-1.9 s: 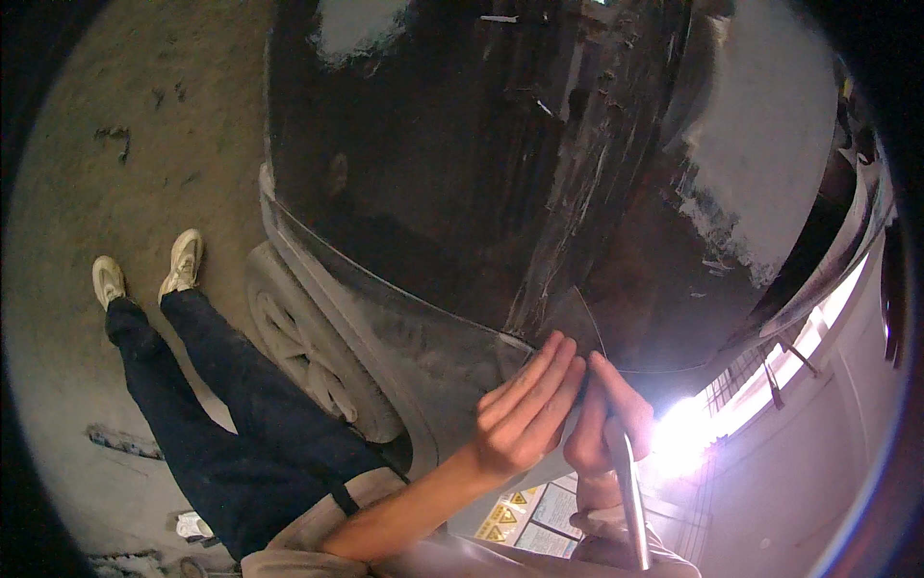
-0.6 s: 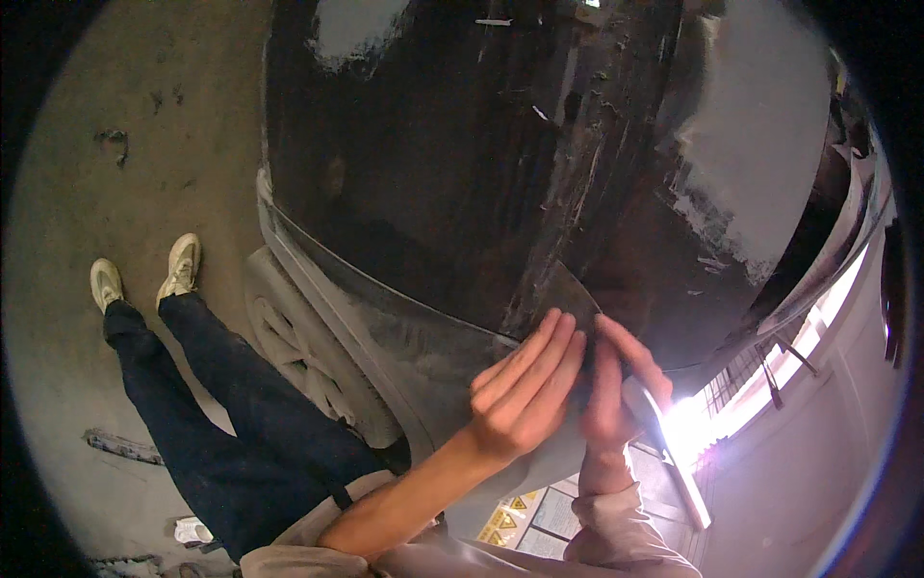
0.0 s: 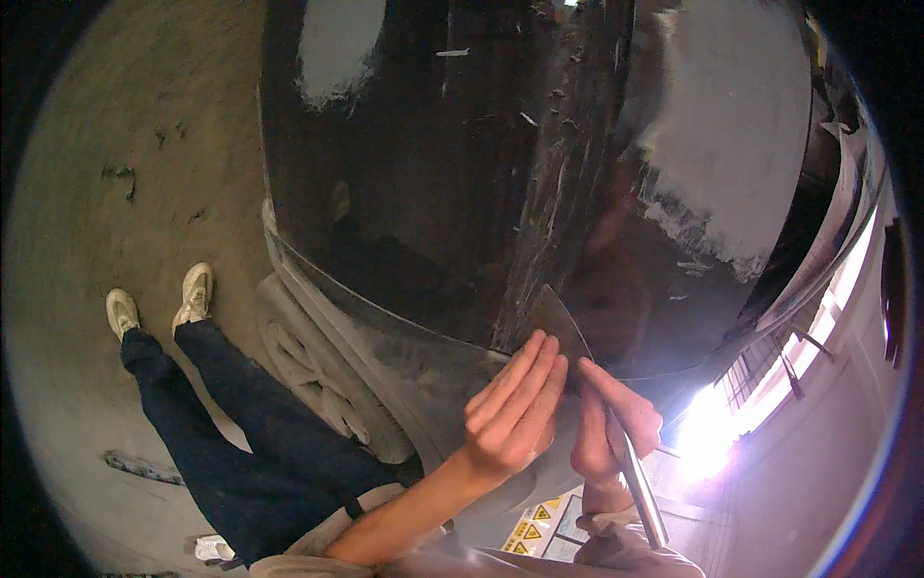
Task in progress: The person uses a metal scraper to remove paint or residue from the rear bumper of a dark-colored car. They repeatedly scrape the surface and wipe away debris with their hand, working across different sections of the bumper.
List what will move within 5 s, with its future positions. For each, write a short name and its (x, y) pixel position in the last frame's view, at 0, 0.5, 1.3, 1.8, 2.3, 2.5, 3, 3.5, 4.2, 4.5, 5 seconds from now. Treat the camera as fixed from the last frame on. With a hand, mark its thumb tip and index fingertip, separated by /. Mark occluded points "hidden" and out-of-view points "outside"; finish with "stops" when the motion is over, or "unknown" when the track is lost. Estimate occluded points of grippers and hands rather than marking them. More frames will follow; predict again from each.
metal scraper: (589, 379) (597, 355) (596, 352) (543, 400) (536, 408) (537, 404) (524, 405) (508, 429) (419, 463) (430, 455) (414, 467)
left hand: (545, 378)/(555, 354) (558, 373)/(563, 336) (446, 270)/(404, 193) (450, 349)/(418, 274) (483, 283)/(459, 180) (496, 73)/outside (440, 380)/(422, 311) (429, 373)/(422, 302) (378, 364)/(381, 305) (390, 366)/(410, 317) (408, 370)/(424, 318)
right hand: (586, 383)/(583, 360) (597, 356)/(595, 334) (599, 370)/(607, 357) (550, 422)/(556, 410) (545, 431)/(549, 414) (541, 426)/(544, 409) (529, 425)/(535, 409) (515, 446)/(518, 431) (417, 473)/(427, 465) (428, 464)/(436, 455) (419, 473)/(418, 464)

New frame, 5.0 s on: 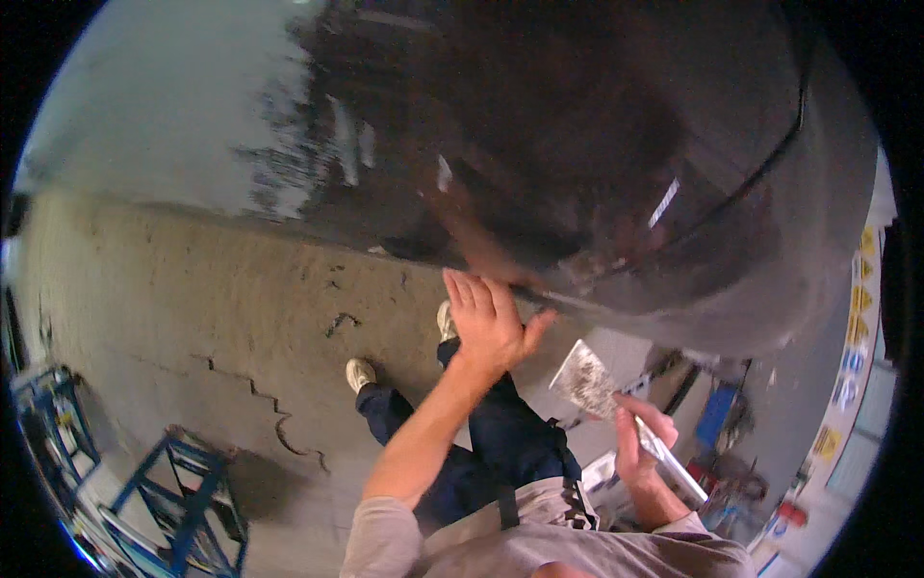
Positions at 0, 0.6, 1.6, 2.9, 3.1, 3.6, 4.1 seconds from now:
metal scraper: (612, 406) (538, 497) (426, 485) (427, 290) (442, 281) (386, 265) (406, 263)
left hand: (550, 303)/(495, 258) (465, 314)/(470, 273) (439, 293)/(497, 272) (415, 267)/(398, 286) (423, 262)/(412, 276) (355, 244)/(341, 265) (374, 246)/(365, 259)
right hand: (620, 412)/(618, 399) (539, 501)/(542, 491) (429, 485)/(432, 475) (450, 271)/(440, 283) (459, 257)/(448, 275) (398, 247)/(396, 259) (420, 239)/(410, 265)

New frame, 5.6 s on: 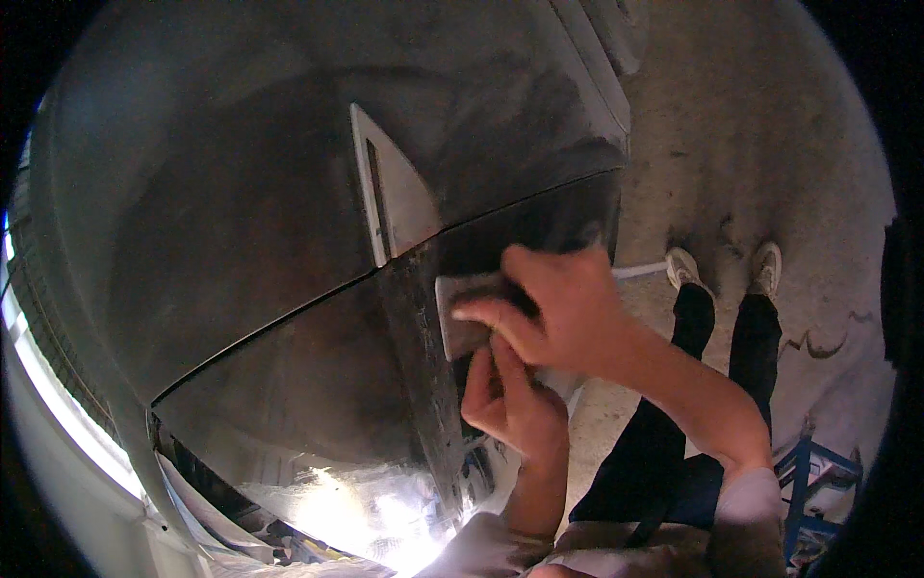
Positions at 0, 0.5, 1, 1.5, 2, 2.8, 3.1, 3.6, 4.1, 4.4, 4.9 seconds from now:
metal scraper: (520, 301) (495, 354) (496, 353) (657, 314) (716, 332) (741, 374) (729, 411) (739, 449) (754, 481) (748, 479) (765, 479)
left hand: (495, 335)/(511, 338) (477, 382)/(494, 377) (499, 387)/(493, 368) (466, 395)/(413, 334) (444, 390)/(407, 323) (472, 431)/(443, 371) (484, 527)/(475, 486) (489, 493)/(470, 452) (495, 354)/(454, 299) (485, 443)/(467, 407) (416, 448)/(335, 413)
right hand: (464, 315)/(523, 297) (448, 386)/(493, 356) (452, 386)/(485, 355) (632, 295)/(645, 299) (703, 308)/(704, 313) (739, 359)/(740, 352) (730, 400)/(731, 400) (745, 436)/(741, 436) (756, 479)/(755, 479) (754, 475)/(748, 480) (774, 472)/(764, 478)

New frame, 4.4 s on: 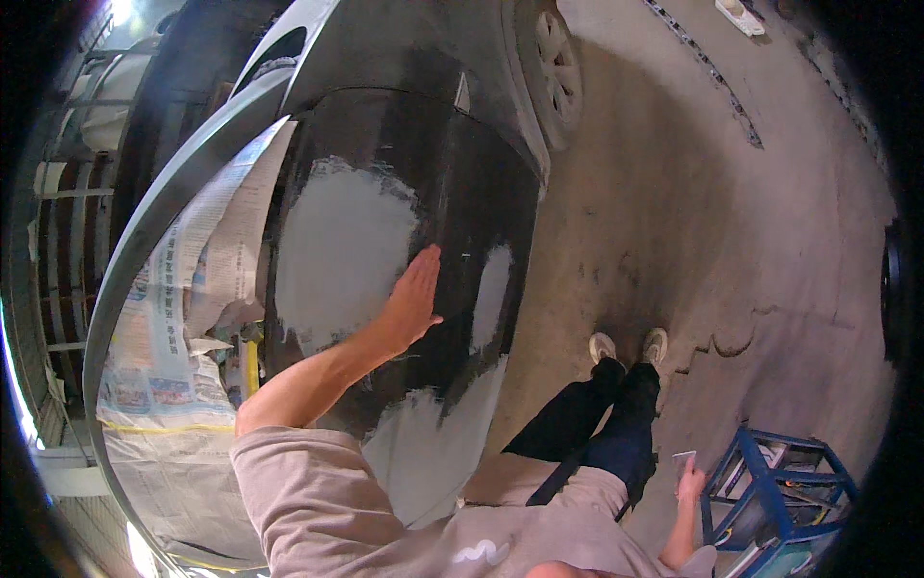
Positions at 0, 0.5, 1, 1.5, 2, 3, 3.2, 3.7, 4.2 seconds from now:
metal scraper: (686, 467) (703, 450) (721, 415) (689, 374) (402, 259) (469, 192) (588, 252) (700, 421) (715, 376)
left hand: (437, 316)/(436, 261) (408, 248)/(383, 190) (434, 243)/(398, 186) (501, 345)/(484, 309) (430, 335)/(440, 330) (440, 306)/(424, 276) (420, 243)/(397, 192) (455, 175)/(452, 127) (448, 228)/(447, 175)
right hand: (690, 458)/(686, 470) (710, 438)/(702, 452) (724, 403)/(718, 421) (678, 359)/(694, 349) (384, 261)/(402, 218) (451, 187)/(476, 167) (573, 237)/(588, 224) (696, 404)/(713, 396) (709, 358)/(723, 346)

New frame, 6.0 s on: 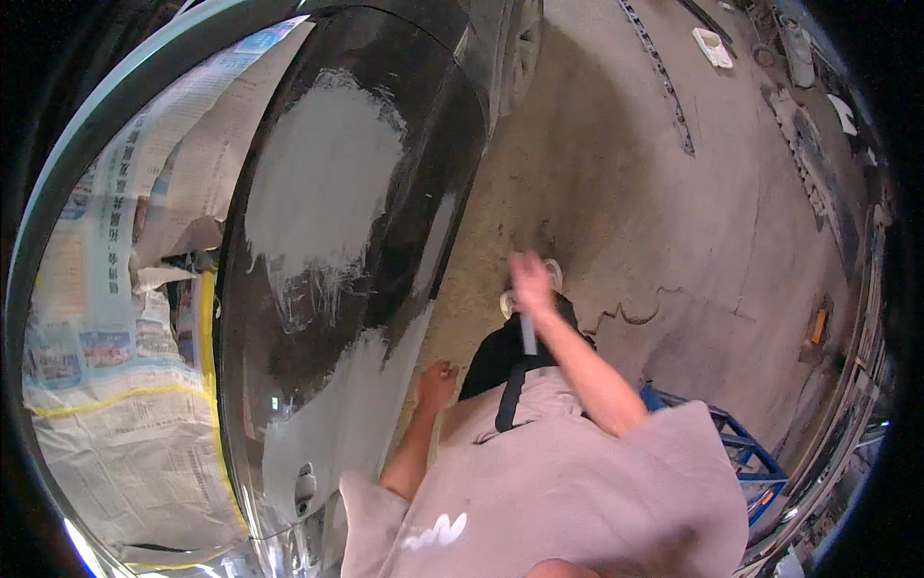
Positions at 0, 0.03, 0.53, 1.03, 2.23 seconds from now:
metal scraper: (523, 282) (498, 273) (426, 242) (433, 238) (546, 260)
left hand: (457, 366)/(448, 360) (454, 374)/(445, 369) (429, 417)/(426, 414) (422, 414)/(424, 413) (439, 421)/(440, 418)
right hand: (528, 265)/(533, 259) (491, 255)/(496, 248) (420, 233)/(429, 220) (427, 224)/(438, 213) (529, 243)/(538, 244)

